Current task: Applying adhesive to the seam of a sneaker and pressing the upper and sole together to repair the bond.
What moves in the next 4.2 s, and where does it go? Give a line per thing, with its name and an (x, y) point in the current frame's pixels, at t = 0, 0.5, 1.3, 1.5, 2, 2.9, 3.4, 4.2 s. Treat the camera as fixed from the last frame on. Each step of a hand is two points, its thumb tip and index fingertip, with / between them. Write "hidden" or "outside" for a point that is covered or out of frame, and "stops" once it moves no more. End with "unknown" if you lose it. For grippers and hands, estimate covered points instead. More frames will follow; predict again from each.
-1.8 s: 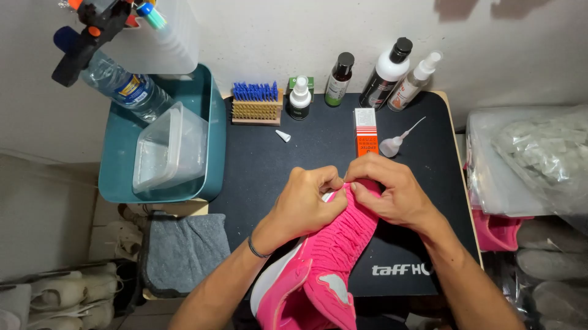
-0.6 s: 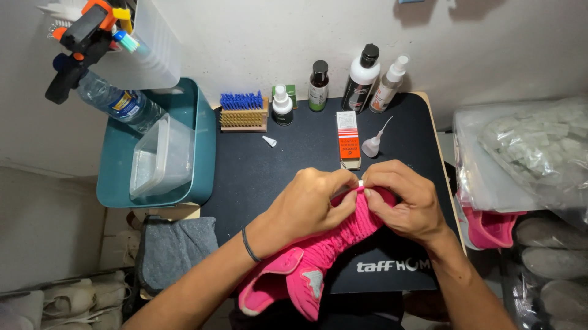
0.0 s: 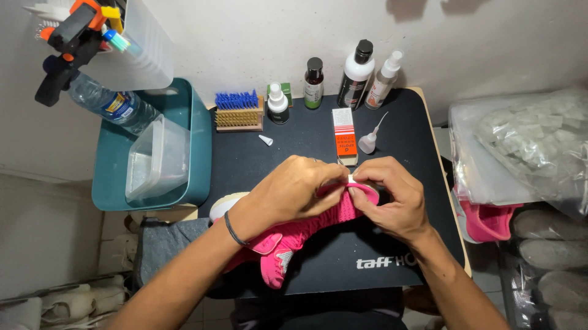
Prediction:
left hand: (340, 191)/(343, 186) (339, 194)/(343, 188) (342, 194)/(350, 193) (341, 190)/(347, 190) (341, 189)/(339, 184) (329, 193)/(332, 167) (317, 200)/(319, 184) (343, 186)/(342, 178)

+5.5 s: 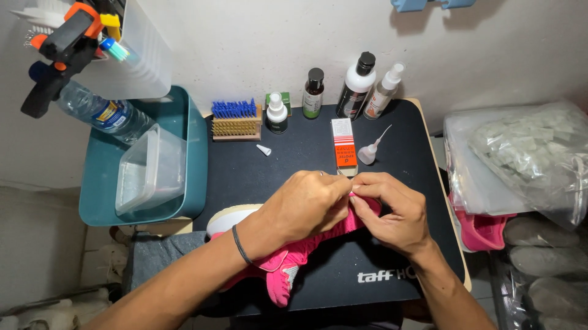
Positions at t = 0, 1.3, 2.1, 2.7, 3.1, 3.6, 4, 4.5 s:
left hand: (344, 200)/(338, 201) (351, 206)/(351, 202) (349, 203)/(350, 193) (350, 205)/(348, 196) stops
right hand: (350, 194)/(350, 192) (354, 200)/(355, 193) (353, 196)/(357, 194) (349, 199)/(356, 196) (351, 198)/(358, 201) stops

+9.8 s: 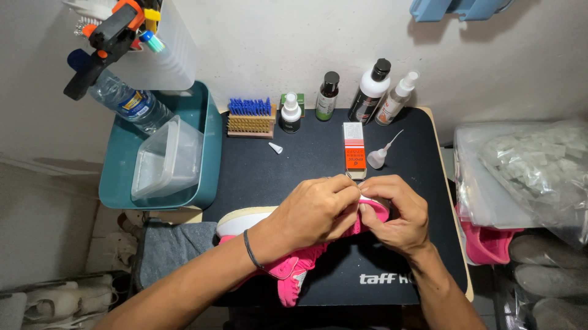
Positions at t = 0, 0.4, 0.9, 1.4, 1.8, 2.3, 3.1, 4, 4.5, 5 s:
right hand: (357, 200)/(361, 191) (360, 199)/(361, 195) (360, 200)/(360, 196) (361, 200)/(361, 196) (360, 201)/(362, 196) (358, 201)/(363, 197) (359, 202)/(363, 198) (359, 202)/(366, 200) stops

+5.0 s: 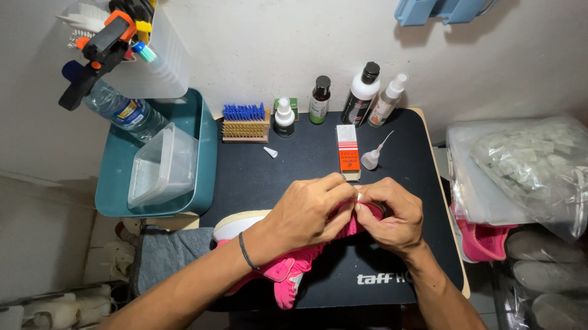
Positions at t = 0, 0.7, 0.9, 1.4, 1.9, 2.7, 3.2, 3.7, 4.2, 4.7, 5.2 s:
pink sneaker with white sole: (300, 248) (299, 245) (299, 243) (299, 242) (300, 242) (301, 242) (301, 240) (299, 238) (298, 234) (298, 232) (294, 227)
left hand: (350, 208)/(354, 199) (348, 206)/(348, 193) (343, 210)/(339, 193) (344, 212)/(341, 202) (344, 213)/(340, 200) (346, 207)/(343, 197) (336, 207)/(345, 196) (337, 205)/(339, 194) (336, 195)/(338, 189) (335, 194)/(336, 188) (321, 177)/(324, 173)
right hand: (353, 200)/(361, 203) (353, 199)/(361, 202) (353, 198)/(359, 199) (350, 209)/(359, 191) (350, 209)/(355, 193) (351, 200)/(351, 195) (349, 196)/(350, 192) (347, 193)/(349, 187) (346, 195)/(350, 179) (344, 195)/(347, 178) (332, 183)/(341, 161)

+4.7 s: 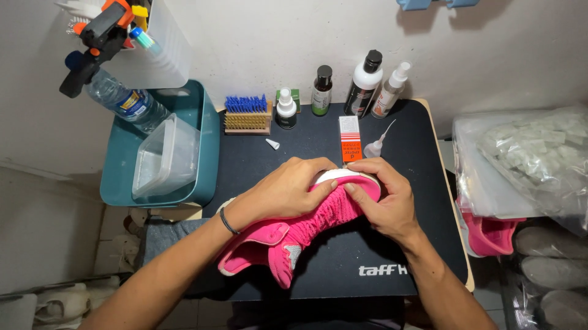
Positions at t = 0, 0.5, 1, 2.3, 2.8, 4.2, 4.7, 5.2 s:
left hand: (335, 183)/(337, 177) (322, 165)/(326, 162) (316, 170)/(324, 166) (319, 169)/(325, 166) (321, 167)/(327, 164) (318, 171)/(327, 164) (312, 168)/(324, 169) (320, 176)/(324, 173)
right hand: (345, 184)/(348, 167) (334, 172)/(343, 150) (319, 183)/(332, 150) (325, 164)/(334, 149) (326, 161)/(333, 149) (317, 168)/(335, 151) stops

